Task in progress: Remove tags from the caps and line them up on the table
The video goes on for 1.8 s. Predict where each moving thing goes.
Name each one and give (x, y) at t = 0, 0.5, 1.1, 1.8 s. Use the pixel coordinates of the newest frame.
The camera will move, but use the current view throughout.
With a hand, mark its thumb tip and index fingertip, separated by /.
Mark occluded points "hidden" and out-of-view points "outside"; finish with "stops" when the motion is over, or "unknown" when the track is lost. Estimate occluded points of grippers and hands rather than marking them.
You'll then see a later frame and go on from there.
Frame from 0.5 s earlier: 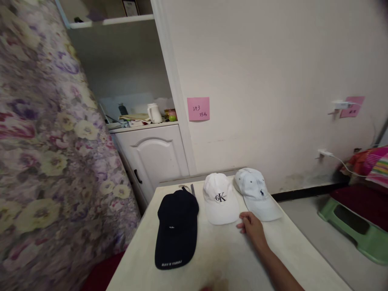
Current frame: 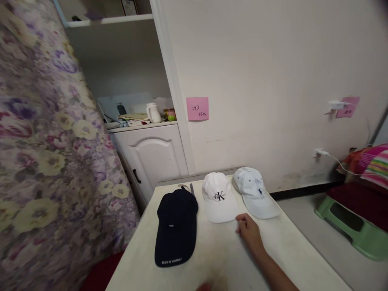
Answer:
right hand: (235, 217)/(235, 221) (224, 251)/(223, 257) stops

